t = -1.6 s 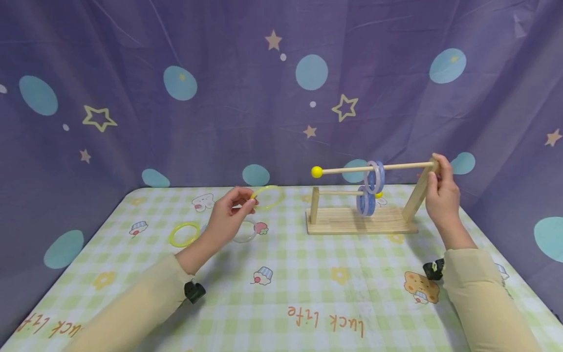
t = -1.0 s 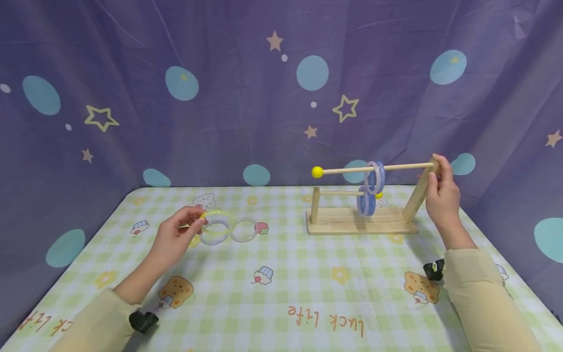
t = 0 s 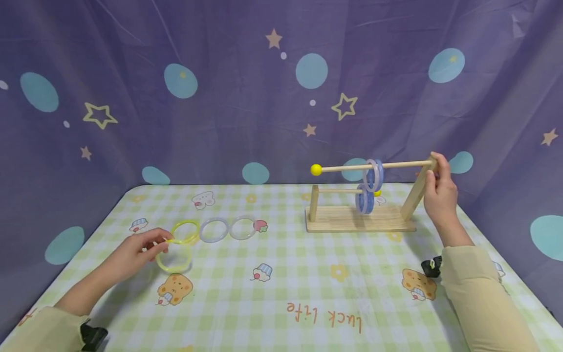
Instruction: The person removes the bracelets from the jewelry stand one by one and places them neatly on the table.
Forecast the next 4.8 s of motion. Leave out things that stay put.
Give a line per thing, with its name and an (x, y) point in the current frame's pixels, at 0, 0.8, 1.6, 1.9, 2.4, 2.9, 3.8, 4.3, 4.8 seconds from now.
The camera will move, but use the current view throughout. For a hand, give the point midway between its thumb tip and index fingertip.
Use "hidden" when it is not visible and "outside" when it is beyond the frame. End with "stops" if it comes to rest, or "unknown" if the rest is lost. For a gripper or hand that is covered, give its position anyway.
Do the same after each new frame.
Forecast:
pale yellow bracelet: (173, 256) (168, 267) (169, 265) (172, 262) stops
left hand: (165, 242) (167, 254) (168, 252) (169, 249) (169, 247) (175, 240) (268, 219) (316, 209) (354, 193)

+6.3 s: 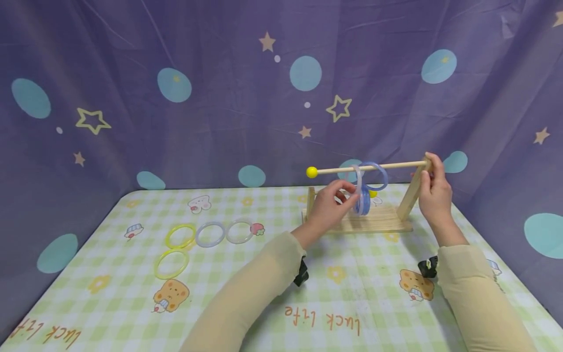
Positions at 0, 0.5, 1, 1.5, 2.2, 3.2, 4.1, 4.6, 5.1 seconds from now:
pale pink bracelet: (357, 181) (338, 181) (326, 182) (319, 181) (297, 174) (267, 233) (226, 257) (221, 263) (221, 267)
left hand: (350, 194) (336, 195) (324, 195) (313, 194) (292, 186) (254, 228) (219, 245) (217, 253) (219, 252)

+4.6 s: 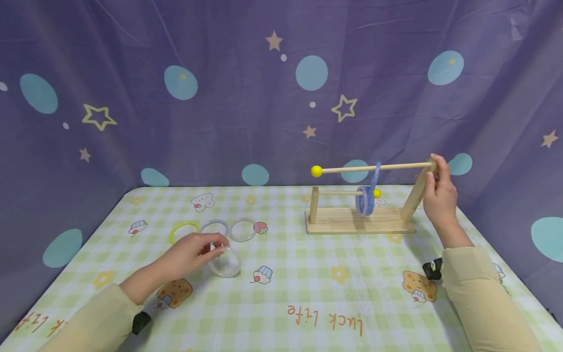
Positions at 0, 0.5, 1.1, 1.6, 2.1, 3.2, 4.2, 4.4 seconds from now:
pale pink bracelet: (224, 261) (224, 265) (222, 270) (217, 267) (208, 262) stops
left hand: (220, 251) (222, 250) (223, 257) (217, 253) (210, 247) (212, 243) (308, 221) (321, 211)

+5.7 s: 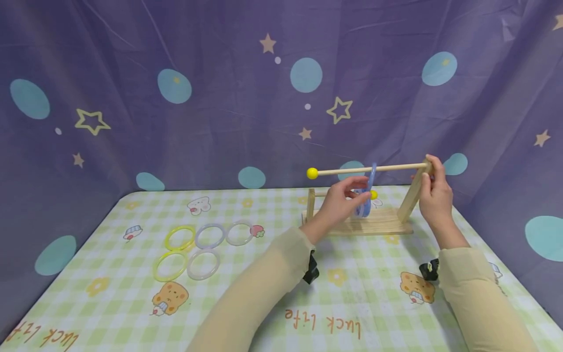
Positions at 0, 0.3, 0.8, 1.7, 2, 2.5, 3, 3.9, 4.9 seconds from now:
blue bracelet: (371, 178) (367, 180) (351, 180) (332, 181) (328, 181) (313, 176) (299, 175) (279, 203) (251, 247)
left hand: (364, 186) (363, 186) (347, 186) (325, 190) (322, 189) (307, 184) (292, 185) (264, 204) (243, 239)

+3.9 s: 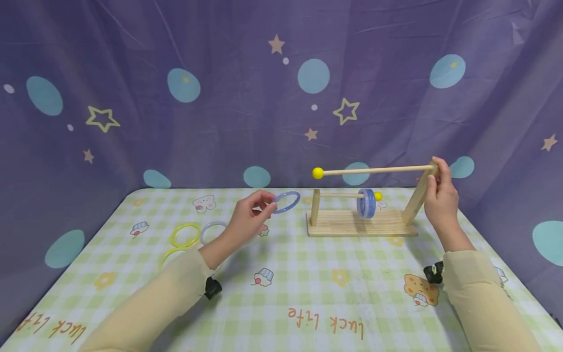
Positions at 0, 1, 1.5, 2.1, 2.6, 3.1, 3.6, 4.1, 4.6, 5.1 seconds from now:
blue bracelet: (285, 202) (256, 245) (250, 260) (249, 268) (245, 264) (239, 259) stops
left hand: (270, 203) (249, 237) (245, 247) (249, 255) (244, 252) (240, 248) (239, 246) (258, 239) (299, 233) (342, 225)

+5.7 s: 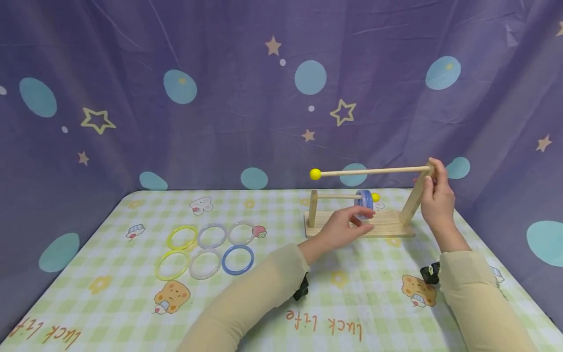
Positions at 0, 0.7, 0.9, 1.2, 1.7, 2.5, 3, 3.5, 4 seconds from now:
blue bracelet: (369, 203) (369, 203) (368, 203) (369, 203) (369, 204) (373, 204) (382, 205) (380, 211) (360, 218)
left hand: (368, 220) (367, 218) (365, 216) (367, 216) (373, 214) (371, 211) (377, 216) (372, 221) (350, 230)

